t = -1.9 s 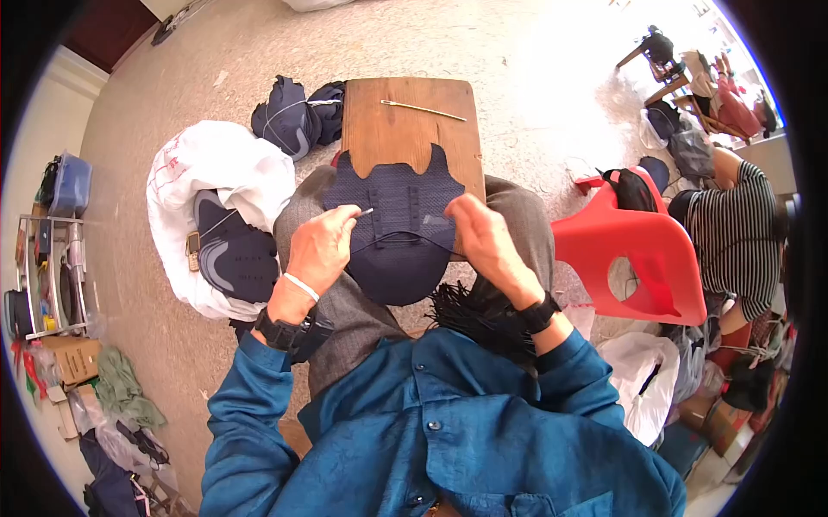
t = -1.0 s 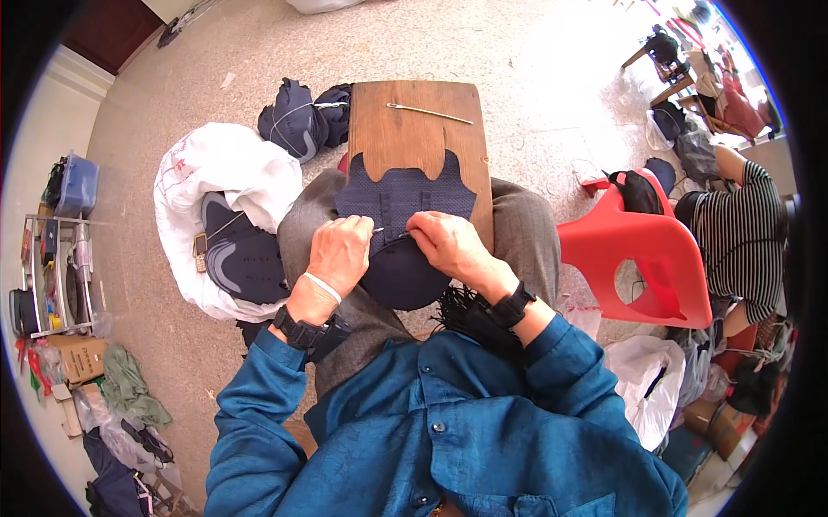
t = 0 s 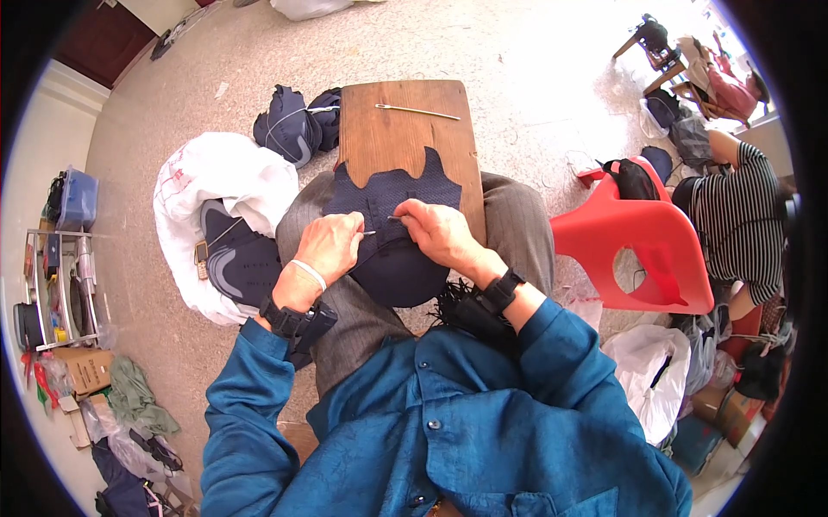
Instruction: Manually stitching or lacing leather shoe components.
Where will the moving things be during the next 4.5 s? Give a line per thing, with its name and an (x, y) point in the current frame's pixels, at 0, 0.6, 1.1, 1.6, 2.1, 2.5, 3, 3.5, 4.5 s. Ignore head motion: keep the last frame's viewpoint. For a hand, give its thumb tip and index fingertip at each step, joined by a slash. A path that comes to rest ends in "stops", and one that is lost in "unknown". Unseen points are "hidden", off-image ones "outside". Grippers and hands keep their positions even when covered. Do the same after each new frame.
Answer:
left hand: (360, 234)/(356, 234) (358, 228)/(360, 225) (370, 234)/(368, 229) (379, 236)/(377, 230) (379, 236)/(376, 230) (382, 236)/(377, 231) (380, 234)/(377, 230) stops
right hand: (405, 217)/(403, 213) (464, 216)/(452, 215) (426, 164)/(414, 144) (395, 249)/(396, 241) (391, 249)/(395, 247) (400, 260)/(402, 255) (411, 238)/(411, 236) (423, 246)/(425, 239) (389, 252)/(390, 245)

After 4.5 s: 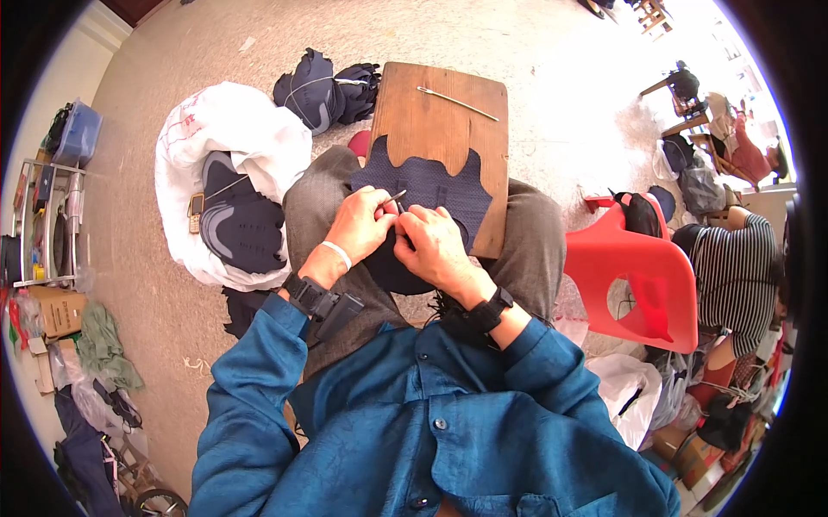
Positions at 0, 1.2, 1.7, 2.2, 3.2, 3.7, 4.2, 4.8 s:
black lace with metal needle tips: (397, 217) (417, 232) (418, 231) (419, 229) (427, 236) (433, 232) stops
left hand: (391, 217)/(390, 212) (401, 230)/(393, 224) (398, 227)/(388, 222) (394, 221)/(384, 221) (420, 211)/(418, 209) (426, 223)/(426, 216) (430, 231)/(431, 216) (422, 215)/(422, 211)
right hand: (403, 237)/(406, 231) (437, 247)/(445, 234) (434, 250)/(444, 229) (439, 239)/(444, 227) (458, 262)/(458, 259) (459, 230)/(462, 230) (445, 226)/(449, 227) (460, 216)/(452, 212)

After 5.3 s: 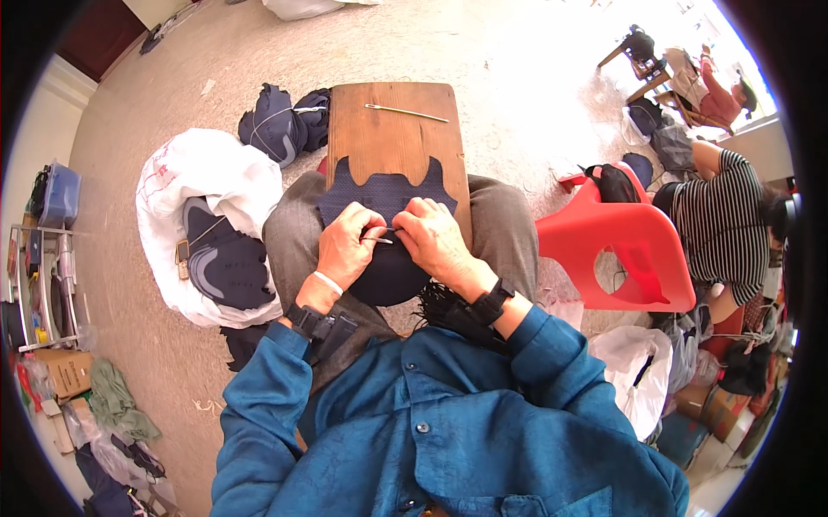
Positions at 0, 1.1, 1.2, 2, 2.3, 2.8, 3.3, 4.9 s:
black lace with metal needle tips: (392, 237) (382, 257) (384, 248) (389, 238) (389, 243) (377, 242) stops
left hand: (381, 228)/(378, 223) (383, 255)/(378, 239) (380, 250)/(368, 238) (347, 220)/(351, 224) (349, 234)/(349, 230) (353, 237)/(349, 235) (347, 237)/(346, 238) (360, 236)/(357, 235)
right hand: (401, 231)/(398, 225) (395, 258)/(390, 243) (407, 240)/(405, 225) (424, 200)/(415, 192) (440, 208)/(436, 200) (401, 247)/(382, 232) (399, 247)/(380, 232) (401, 235)/(391, 218)

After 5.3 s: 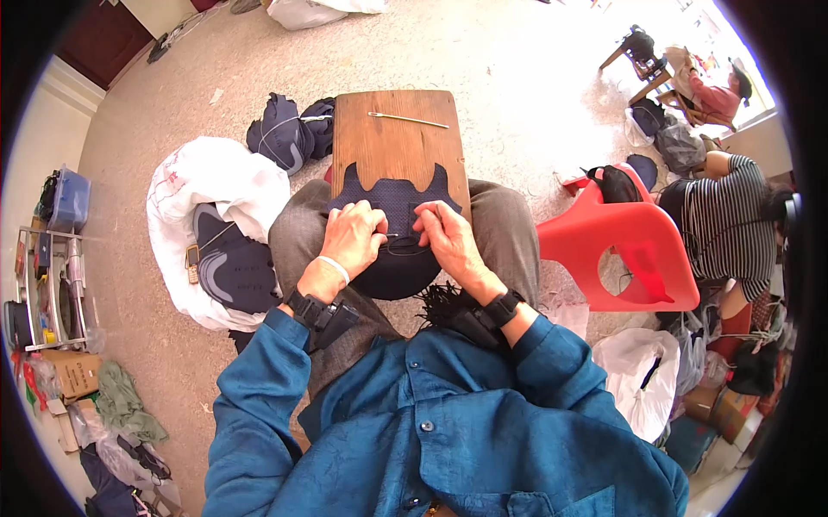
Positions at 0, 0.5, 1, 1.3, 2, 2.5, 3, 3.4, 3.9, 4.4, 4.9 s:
right hand: (423, 216)/(419, 217) (415, 224)/(408, 221) (412, 219)/(404, 217) (407, 218)/(402, 214) (399, 222)/(399, 215) (404, 215)/(407, 217) (396, 217)/(394, 219) (410, 220)/(412, 226) (422, 219)/(426, 235) (427, 231)/(419, 230) (405, 226)/(398, 225)

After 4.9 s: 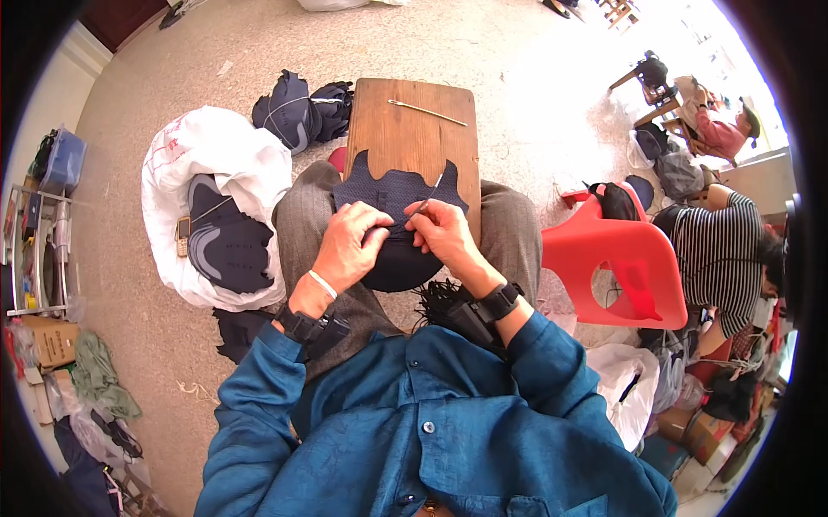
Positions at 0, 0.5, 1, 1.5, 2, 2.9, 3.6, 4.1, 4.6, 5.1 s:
black lace with metal needle tips: (399, 231) (391, 226) (406, 224) (405, 226) (406, 229) (419, 229) (419, 224) (417, 228) (422, 226) (397, 228)
left hand: (386, 232)/(388, 223) (381, 208)/(373, 208) (375, 215)/(367, 215) (382, 220)/(375, 218) (386, 224)/(379, 217) (411, 224)/(411, 207) (411, 212)/(410, 207) (400, 216)/(410, 211) (410, 217)/(408, 215) (337, 208)/(335, 206)
right hand: (413, 215)/(405, 214) (409, 217)/(409, 215) (518, 217)/(519, 214) (480, 172)/(472, 175) (441, 208)/(441, 214) (441, 212)/(444, 213) (436, 216)/(431, 202) (442, 212)/(432, 203) stops

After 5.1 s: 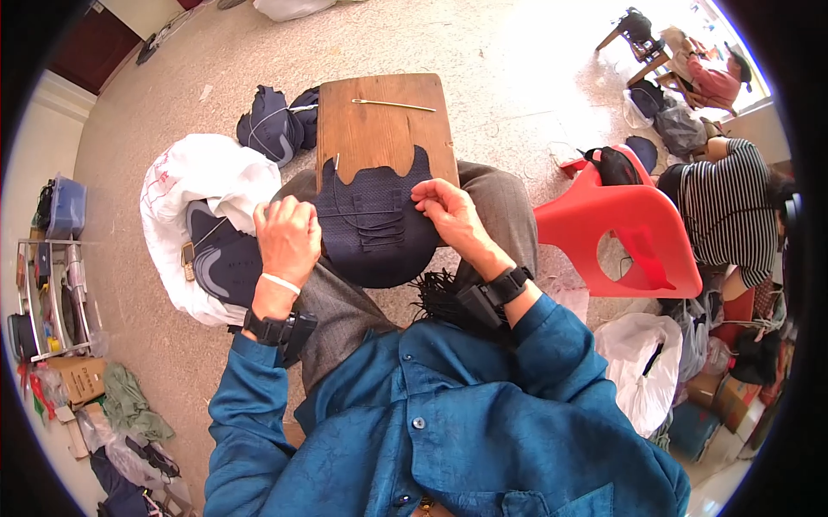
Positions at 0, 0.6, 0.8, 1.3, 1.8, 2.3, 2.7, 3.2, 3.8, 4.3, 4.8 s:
left hand: (315, 218)/(313, 216) (361, 222)/(362, 219) (366, 217)/(364, 211) (360, 219)/(362, 204) (360, 216)/(355, 204) (340, 205)/(336, 196) (342, 184)/(329, 186) (332, 223)/(338, 215) (342, 230)/(341, 229) stops
right hand: (425, 201)/(412, 193) (405, 209)/(392, 188) (383, 219)/(372, 200) (380, 219)/(375, 203) (382, 221)/(381, 220) (389, 217)/(386, 214) (408, 201)/(407, 198) stops

